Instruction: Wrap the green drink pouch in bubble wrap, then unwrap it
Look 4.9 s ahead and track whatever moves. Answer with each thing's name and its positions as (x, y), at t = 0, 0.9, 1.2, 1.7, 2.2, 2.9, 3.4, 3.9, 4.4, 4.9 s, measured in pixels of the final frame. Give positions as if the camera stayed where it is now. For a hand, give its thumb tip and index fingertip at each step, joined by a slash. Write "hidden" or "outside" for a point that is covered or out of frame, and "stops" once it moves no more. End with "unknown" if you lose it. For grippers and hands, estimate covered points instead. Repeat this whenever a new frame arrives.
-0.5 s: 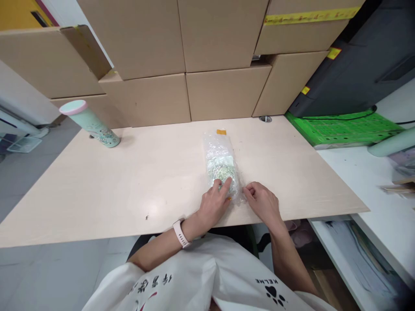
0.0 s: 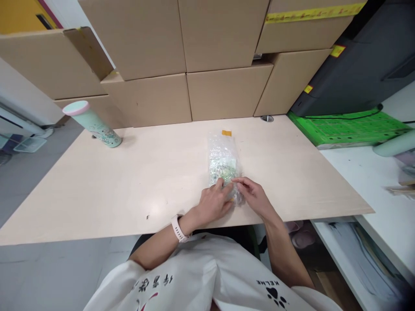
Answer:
green drink pouch: (224, 175) (209, 183) (200, 184) (186, 168) (190, 172) (172, 176) (146, 184) (175, 184) (175, 180) (169, 181)
clear bubble wrap sheet: (224, 168) (205, 176) (200, 190) (185, 175) (189, 179) (175, 181) (154, 187) (173, 191) (172, 188) (167, 190)
left hand: (229, 201)/(232, 186) (183, 174)/(199, 154) (187, 177)/(192, 159) (178, 169)/(182, 161) (179, 166)/(184, 162) (155, 176)/(174, 168) (133, 181)/(153, 175) (176, 193)/(176, 170) (175, 194)/(177, 172) (173, 220)/(158, 187)
right hand: (237, 183)/(231, 182) (214, 186)/(208, 173) (202, 184)/(198, 172) (187, 172)/(196, 163) (191, 171)/(195, 165) (157, 179)/(164, 165) (145, 203)/(133, 183) (176, 182)/(179, 171) (177, 184)/(180, 167) (176, 184)/(179, 182)

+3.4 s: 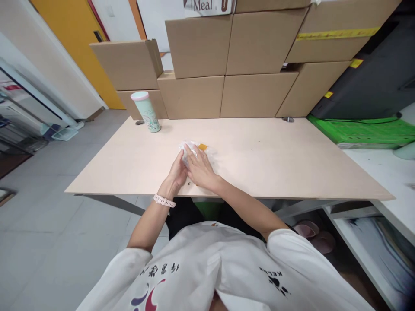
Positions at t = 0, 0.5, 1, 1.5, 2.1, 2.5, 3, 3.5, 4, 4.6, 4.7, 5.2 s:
green drink pouch: (188, 157) (211, 161) (210, 158) (208, 156) (203, 158) (205, 161) (182, 156) (182, 156) (201, 158) (190, 153) (183, 157) (180, 164)
clear bubble wrap sheet: (196, 159) (211, 165) (210, 162) (209, 160) (217, 154) (216, 153) (208, 156) (223, 154) stops
left hand: (185, 149)/(196, 150) (216, 164)/(216, 147) (212, 167)/(215, 150) (216, 181)/(204, 155) (180, 164)/(169, 156) (216, 185)/(219, 173) (163, 171)/(147, 165) (178, 169)/(177, 160) (193, 175)/(192, 162) (169, 171)/(163, 162) (164, 172)/(159, 164) (166, 168)/(163, 163)
right hand: (189, 170)/(182, 153) (217, 155)/(216, 150) (217, 157)/(217, 146) (218, 155)/(217, 157) (243, 148)/(236, 149) (238, 162)/(236, 158) (247, 164)/(243, 162) (273, 162)/(273, 155) (209, 159)/(207, 154) (191, 155)/(190, 147) (185, 159)/(183, 151) (180, 166)/(183, 154)

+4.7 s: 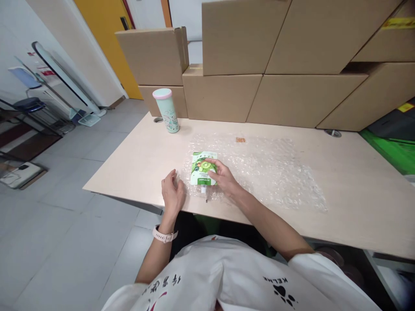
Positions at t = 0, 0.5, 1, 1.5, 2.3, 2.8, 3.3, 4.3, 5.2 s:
green drink pouch: (204, 169) (199, 175) (205, 171) (228, 172) (227, 174) (225, 174) (227, 177) (229, 174) (226, 174)
clear bubble wrap sheet: (251, 170) (251, 171) (256, 170) (265, 167) (263, 167) (260, 168) (252, 169) (266, 171) (260, 168)
left hand: (181, 181)/(176, 171) (184, 178)/(181, 170) (203, 184)/(187, 170) (234, 190)/(239, 190) (230, 194)/(234, 191) (211, 178)/(213, 176) (192, 176)/(196, 175) (237, 195)/(245, 187) (238, 201)/(243, 193)
right hand: (206, 172)/(205, 161) (198, 178)/(203, 162) (210, 178)/(205, 168) (251, 175)/(245, 172) (242, 181)/(237, 179) (234, 176)/(233, 163) (237, 180)/(232, 167) (246, 177)/(242, 174) (234, 162)/(236, 165)

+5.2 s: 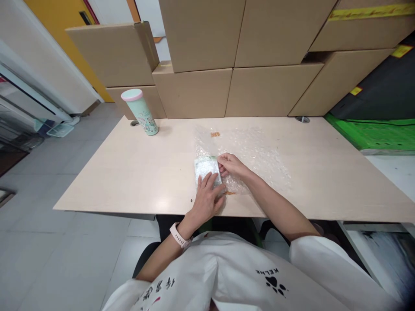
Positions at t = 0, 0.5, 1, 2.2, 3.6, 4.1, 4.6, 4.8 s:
green drink pouch: (207, 171) (207, 171) (206, 169) (232, 166) (229, 173) (243, 165) stops
left hand: (222, 196)/(226, 188) (222, 197)/(225, 188) (221, 194)/(224, 188) (242, 190)/(253, 174) (237, 192)/(227, 171) (250, 185)/(259, 178) (267, 184)/(265, 174) (264, 194)/(266, 176)
right hand: (214, 159)/(217, 161) (211, 160)/(216, 157) (218, 174)/(211, 169) (248, 173)/(244, 175) (237, 188)/(229, 186) (251, 205)/(243, 200) (250, 214)/(245, 212) (250, 221)/(241, 215)

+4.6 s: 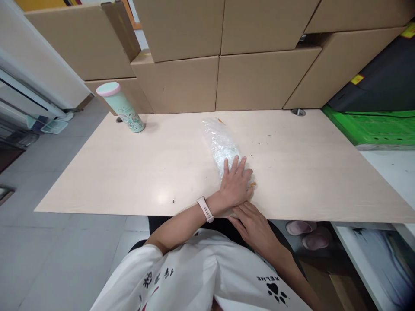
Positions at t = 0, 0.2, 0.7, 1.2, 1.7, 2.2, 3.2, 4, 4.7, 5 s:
green drink pouch: (229, 162) (228, 162) (226, 175) (226, 174) (207, 188) (193, 161) (191, 156) (173, 155) (175, 164) (176, 159)
clear bubble wrap sheet: (226, 155) (226, 155) (227, 167) (226, 166) (199, 176) (195, 166) (193, 157) (185, 153) (192, 155) (190, 155)
left hand: (251, 184)/(250, 174) (248, 195)/(251, 176) (236, 215)/(248, 192) (220, 190)/(224, 167) (214, 189)/(213, 150) (180, 165)/(189, 144) (199, 169)/(191, 146) (173, 150)/(181, 157) (177, 159)/(176, 145) (183, 172)/(184, 150)
right hand: (231, 215)/(226, 213) (229, 224)/(221, 218) (217, 164)/(207, 158) (230, 177)/(242, 162) (210, 187)/(220, 160) (202, 159)/(216, 138) (188, 180)/(190, 149) (179, 152)/(173, 139) (204, 164)/(212, 148) (200, 158)/(197, 147)

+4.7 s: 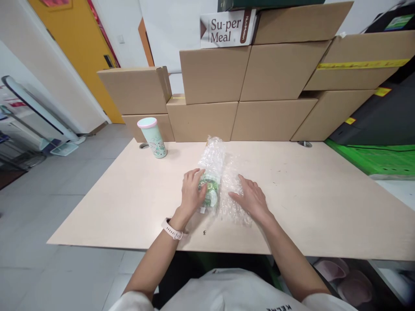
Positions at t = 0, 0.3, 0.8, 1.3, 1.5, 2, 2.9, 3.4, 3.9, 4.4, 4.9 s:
green drink pouch: (209, 190) (208, 185) (210, 185) (205, 181) (193, 185) (200, 189) (191, 187) (191, 185) (208, 188) (219, 185) (220, 185)
clear bubble wrap sheet: (220, 181) (221, 181) (234, 175) (240, 171) (243, 172) (241, 179) (241, 179) (242, 178) (250, 178) stops
left hand: (207, 185)/(206, 171) (212, 199)/(213, 176) (214, 192)/(212, 179) (203, 193)/(200, 170) (184, 183)/(179, 168) (183, 181)/(184, 181) (180, 182)/(181, 184) (188, 180)/(182, 184) (203, 176)/(206, 170) (229, 181)/(227, 172) (206, 181)/(203, 173)
right hand: (232, 191)/(238, 175) (233, 185)/(228, 174) (256, 171)/(252, 162) (266, 170)/(262, 162) (293, 160)/(291, 152) (220, 188)/(214, 181) (213, 201)/(198, 194) (205, 206)/(196, 202) (220, 180)/(214, 178) (229, 175)/(224, 178) (230, 180)/(231, 183)

